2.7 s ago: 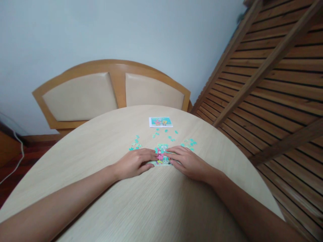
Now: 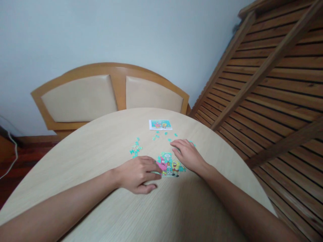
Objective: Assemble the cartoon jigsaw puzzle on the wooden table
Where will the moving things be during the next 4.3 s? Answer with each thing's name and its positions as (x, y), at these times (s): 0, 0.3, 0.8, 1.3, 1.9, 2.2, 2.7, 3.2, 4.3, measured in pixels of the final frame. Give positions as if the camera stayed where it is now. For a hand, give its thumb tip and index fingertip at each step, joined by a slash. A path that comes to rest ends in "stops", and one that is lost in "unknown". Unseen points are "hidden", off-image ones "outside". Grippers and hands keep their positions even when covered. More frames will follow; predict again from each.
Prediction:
small turquoise puzzle piece: (156, 137) (157, 136) (164, 140) (164, 144) (163, 145) (163, 145) (157, 153) (156, 153) (156, 157)
left hand: (156, 187)/(162, 182) (157, 191)/(160, 183) (167, 194)/(163, 184) (168, 195)/(163, 185) (168, 191)/(164, 183) stops
right hand: (173, 148)/(170, 145) (161, 138)/(159, 137) (166, 141)/(164, 142) (168, 150)/(166, 149) (168, 150)/(164, 149) (167, 147)/(163, 148) (160, 156)/(158, 155) stops

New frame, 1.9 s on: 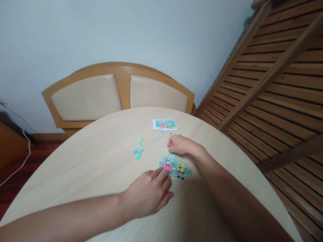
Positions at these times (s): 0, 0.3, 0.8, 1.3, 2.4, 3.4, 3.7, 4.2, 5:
partly assembled cartoon jigsaw puzzle: (174, 167) (174, 169) (174, 169) (174, 169) (174, 169) (174, 169) (173, 169) (164, 160) (162, 157)
small turquoise puzzle piece: (168, 146) (168, 146) (162, 154) (160, 155) (161, 158) hidden hidden hidden hidden
turquoise and yellow puzzle piece: hidden hidden hidden hidden (141, 152) (141, 152) (151, 155) (158, 143) (173, 152)
left hand: (173, 195)/(168, 186) (173, 195)/(168, 186) (173, 195)/(170, 184) (173, 195)/(170, 184) (173, 196)/(170, 183) (173, 196)/(169, 184) (172, 195)/(169, 184) (166, 181)/(161, 179) (166, 179)/(160, 175)
right hand: (172, 151)/(169, 150) (172, 148)/(167, 149) (164, 157)/(162, 156) (164, 156)/(160, 157) (164, 158)/(160, 158) (145, 155)/(140, 153) (153, 156)/(152, 156) (161, 145)/(156, 145) (178, 155)/(172, 154)

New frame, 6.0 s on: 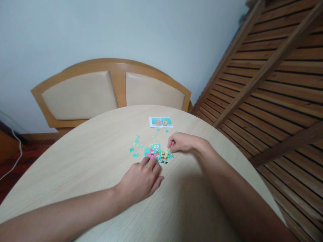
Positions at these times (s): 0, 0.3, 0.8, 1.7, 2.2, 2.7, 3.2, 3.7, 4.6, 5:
partly assembled cartoon jigsaw puzzle: (158, 155) (158, 155) (160, 156) (164, 159) (163, 160) (163, 160) (159, 154) (158, 153) (161, 154) (161, 154)
pale green puzzle piece: hidden hidden hidden (134, 145) (134, 144) (134, 143) (133, 142) (134, 142) (149, 144) (153, 149)
left hand: (162, 177)/(157, 172) (162, 177)/(157, 173) (163, 178)/(158, 173) (164, 180)/(161, 176) (135, 143)/(133, 143) (134, 144)/(133, 145) (133, 144)/(132, 145) (133, 144)/(134, 144) (146, 147)/(146, 143) (156, 152)/(154, 144)

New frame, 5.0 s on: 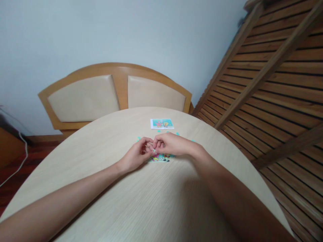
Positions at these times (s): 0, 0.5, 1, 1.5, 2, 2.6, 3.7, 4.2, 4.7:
partly assembled cartoon jigsaw puzzle: (160, 157) (160, 157) (160, 157) (160, 157) (160, 157) (161, 153) (169, 166) (170, 167) (169, 163)
pale green puzzle piece: (154, 150) (171, 159) (172, 159) (172, 160) (171, 160) (172, 160) hidden hidden hidden
left hand: (157, 153)/(155, 145) (160, 172)/(164, 168) (159, 171)/(163, 169) (159, 171)/(164, 168) (159, 171)/(164, 168) (159, 172)/(163, 169) (163, 187)/(165, 188) (164, 190)/(165, 191) (171, 202)/(169, 188)
right hand: (157, 153)/(154, 151) (175, 158)/(169, 158) (175, 160)/(174, 161) (176, 160)/(175, 162) (176, 158)/(174, 160) (175, 153)/(177, 154) (192, 142)/(190, 143) (187, 144)/(189, 145) (185, 144)/(184, 141)

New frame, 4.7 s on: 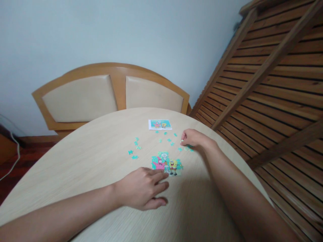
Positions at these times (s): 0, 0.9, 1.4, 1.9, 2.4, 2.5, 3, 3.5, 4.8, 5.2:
partly assembled cartoon jigsaw puzzle: (167, 165) (160, 156) (160, 156) (160, 156) (160, 156) (160, 156) (162, 157) (165, 162) (167, 167) (167, 167)
pale green edge puzzle piece: (182, 141) (173, 151) (177, 153) (175, 158) (174, 159) (174, 159) (176, 161) hidden hidden hidden
left hand: (168, 204)/(167, 189) (167, 194)/(164, 178) (167, 194)/(165, 177) (166, 193)/(165, 177) (166, 193)/(165, 177) (166, 193)/(165, 177) (166, 194)/(165, 178) (166, 196)/(167, 182) (137, 144)/(140, 144) (140, 149)/(141, 150)
right hand: (183, 145)/(182, 142) (173, 151)/(171, 151) (176, 151)/(175, 151) (174, 156)/(174, 157) (175, 155)/(174, 156) (175, 155)/(174, 157) (182, 149)/(181, 150) (188, 147)/(186, 143) (178, 152)/(174, 145) (178, 152)/(173, 146)

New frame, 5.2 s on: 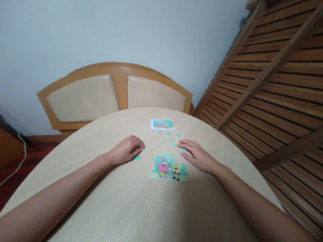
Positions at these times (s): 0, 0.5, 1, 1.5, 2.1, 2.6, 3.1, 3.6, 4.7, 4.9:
partly assembled cartoon jigsaw puzzle: (170, 169) (170, 169) (170, 169) (168, 175) (170, 174) stops
light turquoise patterned puzzle piece: (142, 149) (143, 150) (146, 153) (161, 162) (174, 153) (173, 158) (173, 158) stops
left hand: (142, 149)/(144, 151) (143, 150)/(144, 151) (147, 152)/(147, 155) (160, 164)/(160, 162) (162, 183)/(168, 178) (160, 195)/(168, 189) (160, 195)/(168, 189) (160, 195)/(168, 189) (138, 149)/(142, 145) (137, 155)/(140, 148)
right hand: (181, 153)/(176, 146) (181, 153)/(176, 147) (177, 165)/(172, 154) (167, 166)/(164, 160) (175, 153)/(171, 152) (172, 157)/(172, 157) (173, 158)/(172, 158) (172, 157)/(172, 159) (174, 159)/(171, 150) (174, 161)/(171, 152)

